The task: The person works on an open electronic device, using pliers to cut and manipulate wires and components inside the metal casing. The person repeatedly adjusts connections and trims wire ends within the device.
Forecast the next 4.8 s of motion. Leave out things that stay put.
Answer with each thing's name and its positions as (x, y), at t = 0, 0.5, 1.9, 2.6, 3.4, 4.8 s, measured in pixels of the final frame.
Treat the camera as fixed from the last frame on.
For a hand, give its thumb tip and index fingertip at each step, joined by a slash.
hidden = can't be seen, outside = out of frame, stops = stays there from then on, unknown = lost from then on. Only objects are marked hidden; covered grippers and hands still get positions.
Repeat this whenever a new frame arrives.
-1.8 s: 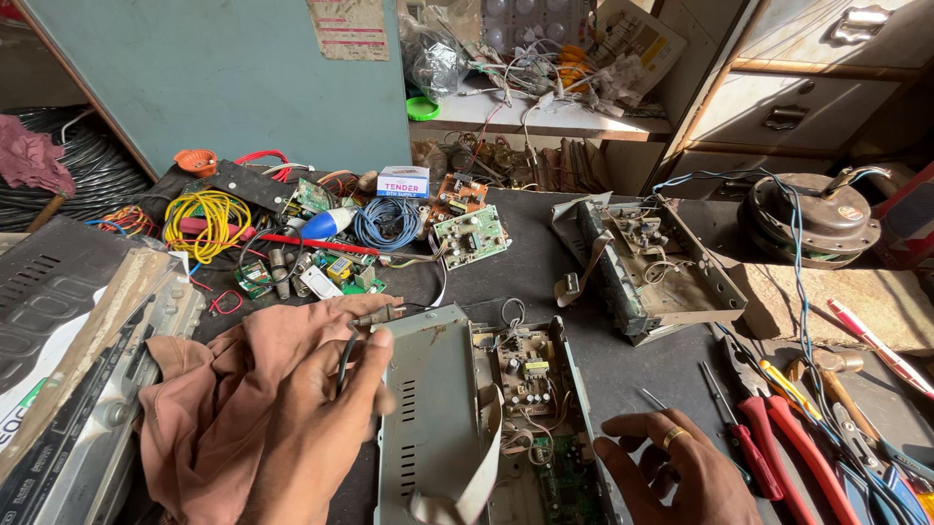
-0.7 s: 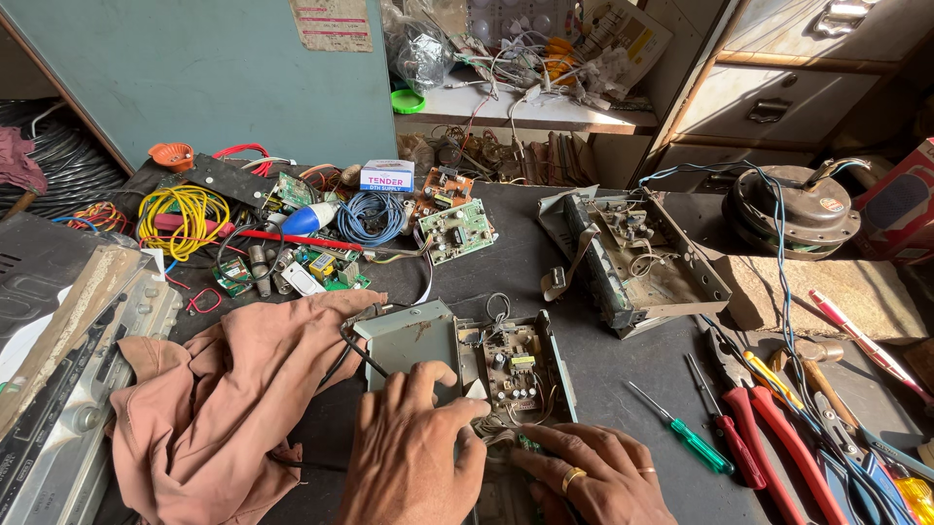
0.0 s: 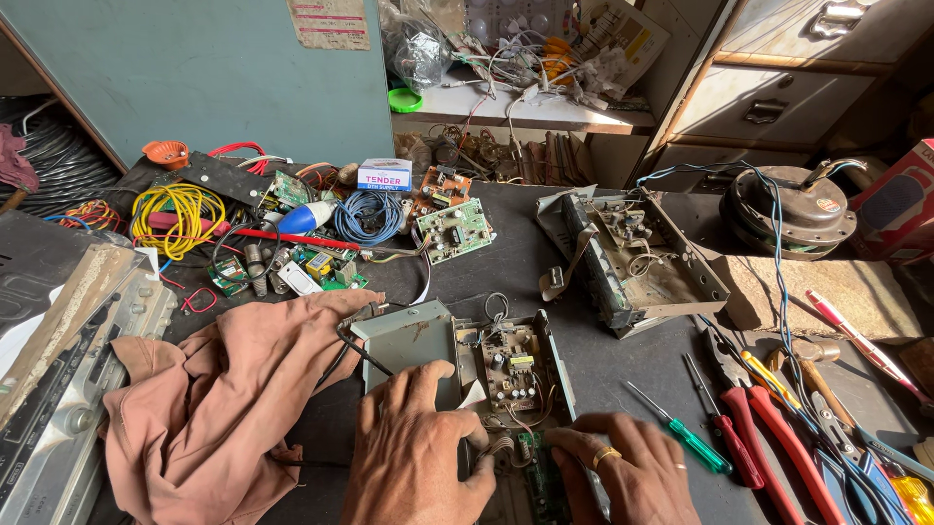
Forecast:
multi-wire cable with white connector: (501, 443) (505, 450) (502, 439) (504, 432) (500, 422) (506, 428)
left hand: (483, 475)/(473, 456) (494, 483)/(484, 460) (486, 440)/(485, 409) (492, 448)/(493, 420) (484, 425)/(491, 402) (499, 453)/(494, 427)
right hand: (562, 466)/(553, 436) (527, 466)/(540, 435) (522, 489)/(510, 461) (543, 467)/(535, 467) (541, 451)/(537, 424) (538, 503)/(525, 487)

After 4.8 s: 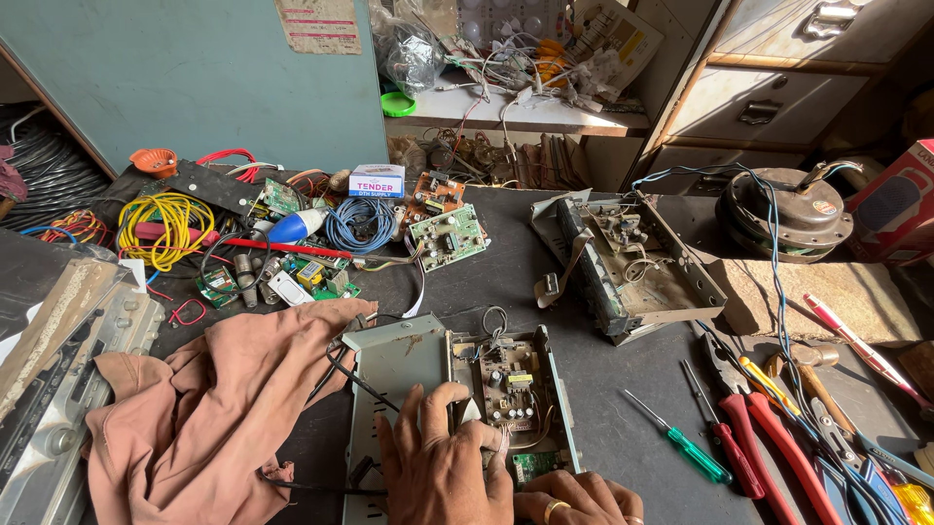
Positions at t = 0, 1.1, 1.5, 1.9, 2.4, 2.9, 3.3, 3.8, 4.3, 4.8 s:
multi-wire cable with white connector: (501, 440) (502, 438) (502, 438) (501, 435) (509, 439) (500, 432) (508, 420) (513, 429) (510, 429) (516, 434)
left hand: (493, 467)/(488, 441) (491, 455)/(488, 437) (493, 450)/(488, 432) (497, 447)/(486, 429) (512, 473)/(485, 435) (495, 452)/(488, 432) (493, 434)/(486, 416) (505, 440)/(493, 434) (505, 451)/(493, 429) (522, 463)/(498, 440)
right hand: (535, 515)/(521, 499) (511, 456)/(515, 418) (520, 480)/(513, 445) (511, 474)/(511, 452) (536, 457)/(528, 421) (543, 460)/(529, 407) (538, 450)/(530, 407) (537, 453)/(531, 430) (535, 458)/(525, 423) (533, 461)/(522, 415)

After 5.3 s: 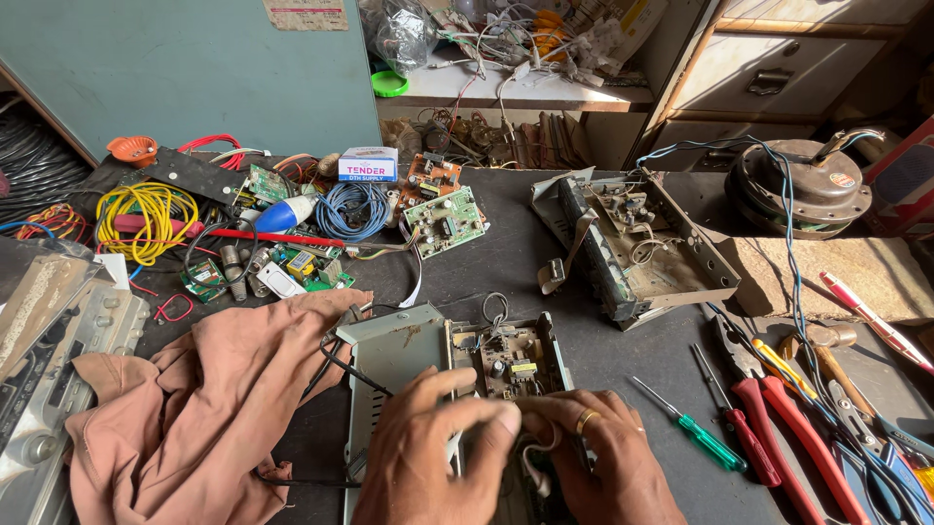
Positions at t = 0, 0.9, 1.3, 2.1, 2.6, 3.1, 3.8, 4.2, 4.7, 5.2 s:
multi-wire cable with white connector: (537, 449) (567, 380) (544, 404) (505, 429) stops
left hand: (508, 421)/(496, 406) (500, 447)/(496, 427) (505, 405)/(488, 427) (491, 449)/(483, 431) (485, 442)/(478, 429) (495, 436)/(485, 422) (496, 436)/(480, 417) (499, 442)/(482, 433) (500, 436)/(490, 415) (500, 436)/(484, 408)
right hand: (539, 436)/(530, 403) (569, 381)/(558, 385) (546, 406)/(546, 388) (496, 495)/(491, 491) (521, 460)/(514, 422) (518, 463)/(506, 427) (519, 460)/(513, 423) (517, 459)/(517, 439) (514, 454)/(521, 440) (513, 445)/(522, 414)

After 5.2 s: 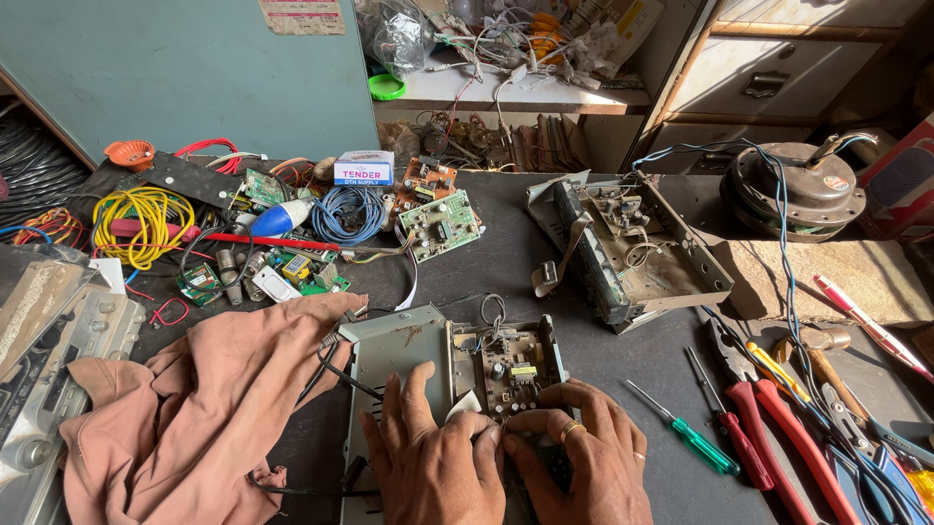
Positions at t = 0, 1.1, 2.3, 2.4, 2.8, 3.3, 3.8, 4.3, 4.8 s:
open metal device casing with circuit boards: (479, 389) (479, 389) (479, 389) (479, 389) (479, 389) (479, 389) (483, 395) (494, 412) (488, 439)
multi-wire cable with white connector: (502, 427) (504, 428) (515, 429) (517, 428) (509, 439) (512, 445) (511, 438) (529, 446) (534, 519)
left hand: (494, 441)/(478, 413) (486, 447)/(466, 428) (511, 465)/(498, 438) (509, 466)/(499, 440) (496, 457)/(498, 433) (501, 462)/(494, 434) (511, 461)/(496, 432) (515, 483)/(498, 451) (514, 468)/(507, 437)
right hand: (507, 450)/(516, 419) (522, 448)/(521, 424) (535, 433)/(529, 414) (539, 435)/(527, 413) (524, 453)/(512, 417) (525, 439)/(515, 413) (528, 442)/(526, 403) (546, 465)/(557, 417) (879, 406)/(879, 393)

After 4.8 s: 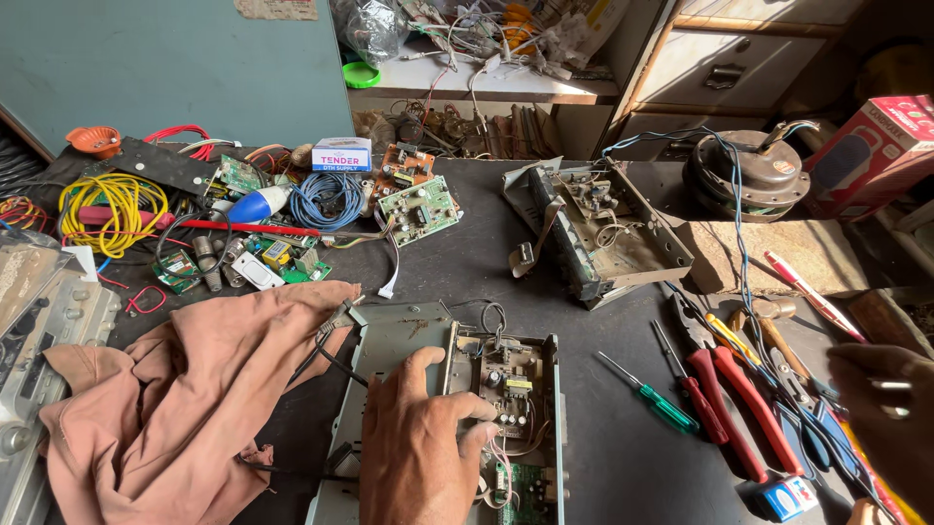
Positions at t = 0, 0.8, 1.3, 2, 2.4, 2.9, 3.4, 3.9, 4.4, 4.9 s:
open metal device casing with circuit boards: (468, 408) (496, 412) (474, 413) stops
blue and black handled wire cutters: (794, 414) (824, 403) (754, 408) (626, 419) (558, 412) (556, 424) (554, 427) (553, 430) (577, 392) (642, 396)
left hand: (494, 434)/(487, 405) (514, 438)/(513, 400) (498, 447)/(493, 422) (495, 443)/(487, 428) (495, 440)/(486, 424) (491, 434)/(483, 414) (492, 437)/(483, 419) (495, 439)/(487, 420) stops
right hand: (818, 368)/(819, 357) (823, 399)/(833, 386) unknown

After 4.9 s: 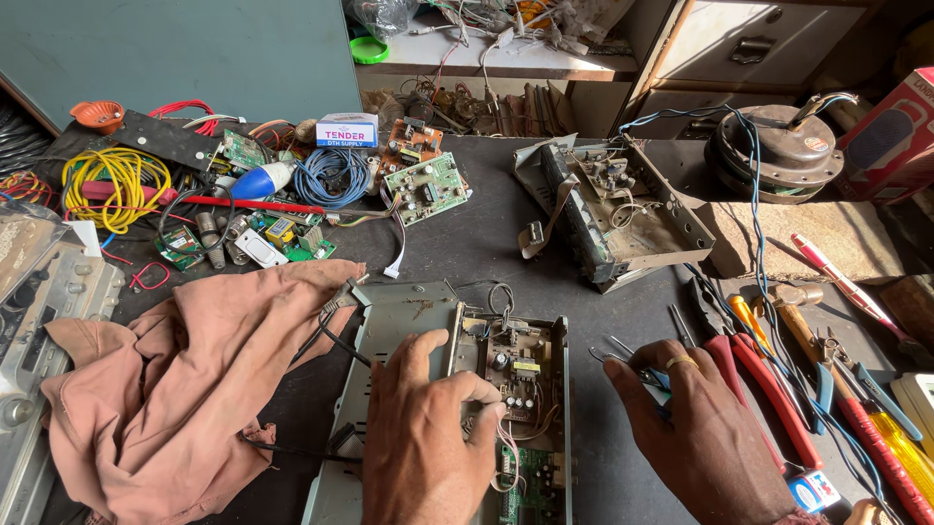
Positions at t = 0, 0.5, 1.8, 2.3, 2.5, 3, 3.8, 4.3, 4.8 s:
blue and black handled wire cutters: (652, 382) (587, 418) (556, 431) (557, 427) (555, 425) (551, 424) (548, 419) stops
multi-wire cable with white connector: (509, 449) (499, 443) (496, 427) (494, 425) (493, 424) (492, 423) (493, 415) stops
left hand: (502, 420)/(489, 399) (509, 456)/(492, 432) (501, 439)/(485, 412) (501, 437)/(489, 419) (495, 442)/(491, 424) (494, 439)/(486, 418) (499, 430)/(487, 413) stops
right hand: (614, 380)/(640, 369) (564, 432)/(583, 413) (537, 454)/(551, 420) (535, 446)/(555, 417) (534, 451)/(551, 412) (538, 452)/(543, 415) (535, 442)/(550, 410) (538, 430)/(563, 396) (534, 438)/(556, 406)

